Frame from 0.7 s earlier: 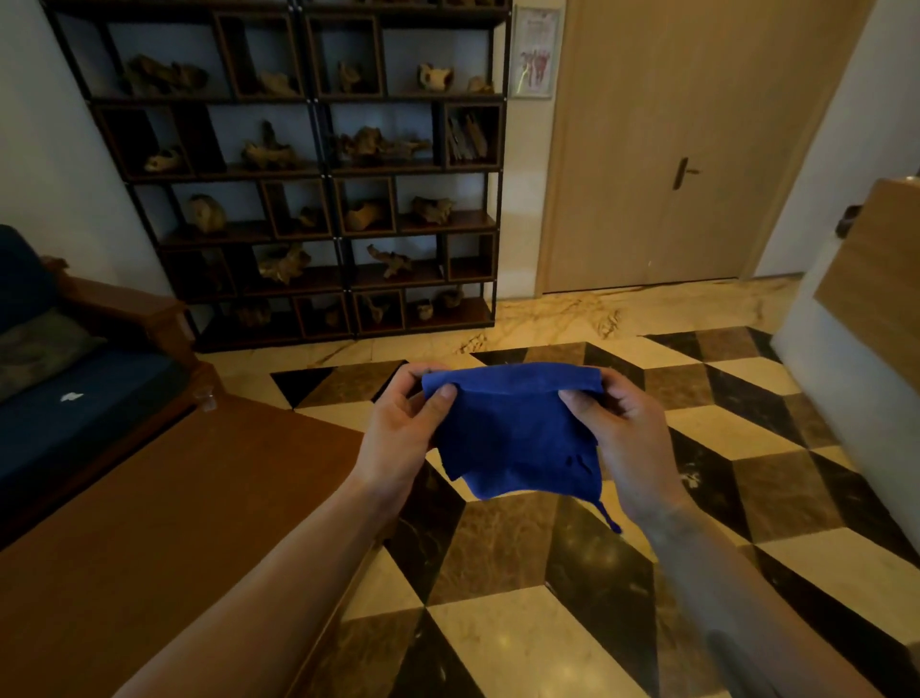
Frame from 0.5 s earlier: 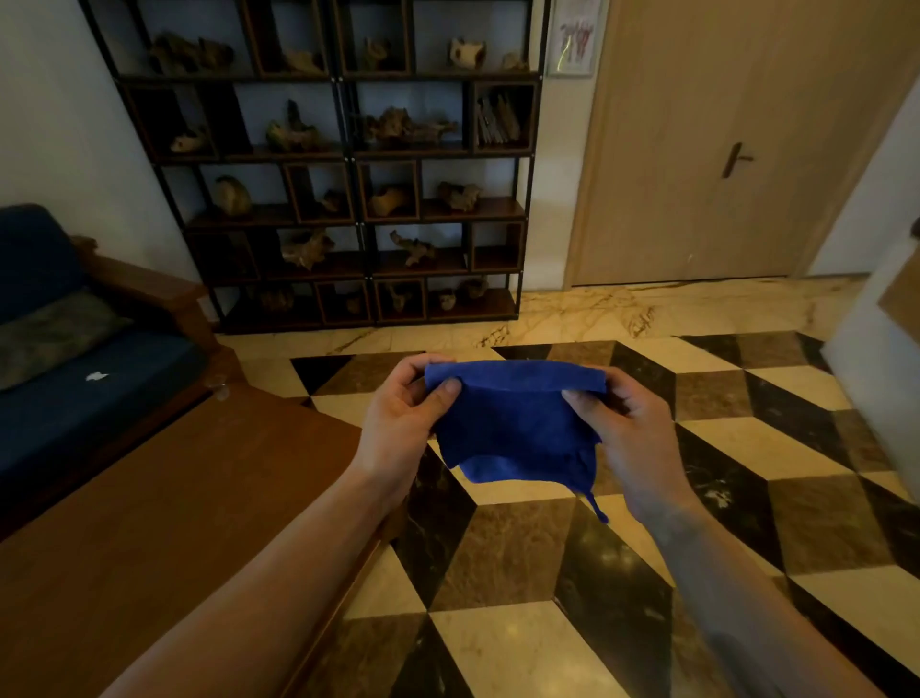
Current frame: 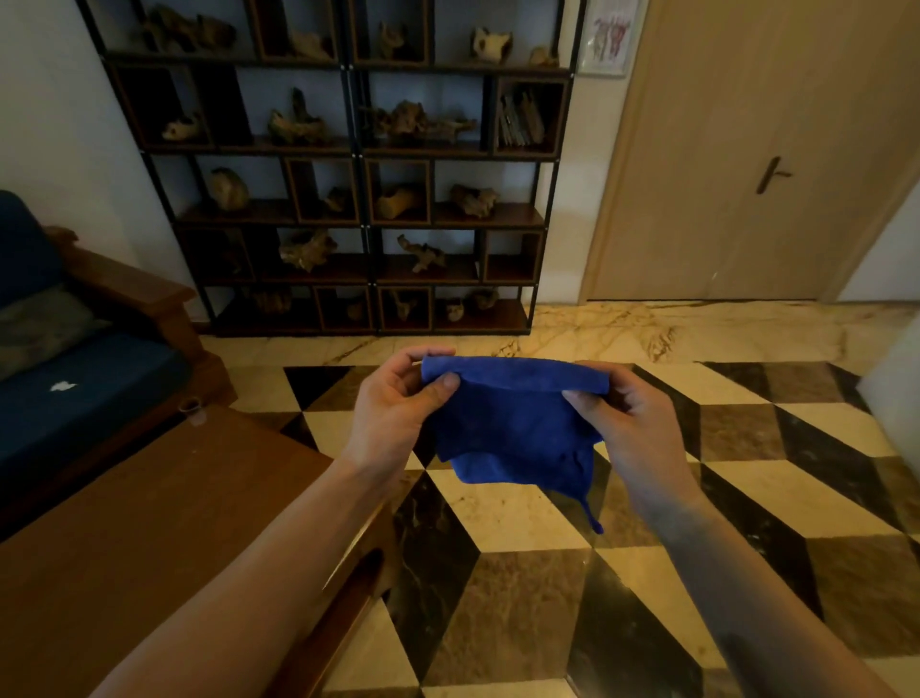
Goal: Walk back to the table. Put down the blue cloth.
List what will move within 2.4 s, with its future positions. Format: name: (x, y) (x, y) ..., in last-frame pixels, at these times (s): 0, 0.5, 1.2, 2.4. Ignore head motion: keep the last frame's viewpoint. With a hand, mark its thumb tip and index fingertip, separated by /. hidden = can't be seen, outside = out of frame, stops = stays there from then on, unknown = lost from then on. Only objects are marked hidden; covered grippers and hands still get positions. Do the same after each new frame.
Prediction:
blue cloth: (516, 419) (404, 293) (285, 262) (318, 456)
left hand: (449, 386)/(450, 355) (350, 274)/(353, 261) (235, 252)/(227, 244) (289, 477)/(284, 471)
right hand: (572, 386)/(564, 366) (431, 264)/(424, 254) (299, 236)/(290, 231) (330, 436)/(321, 433)

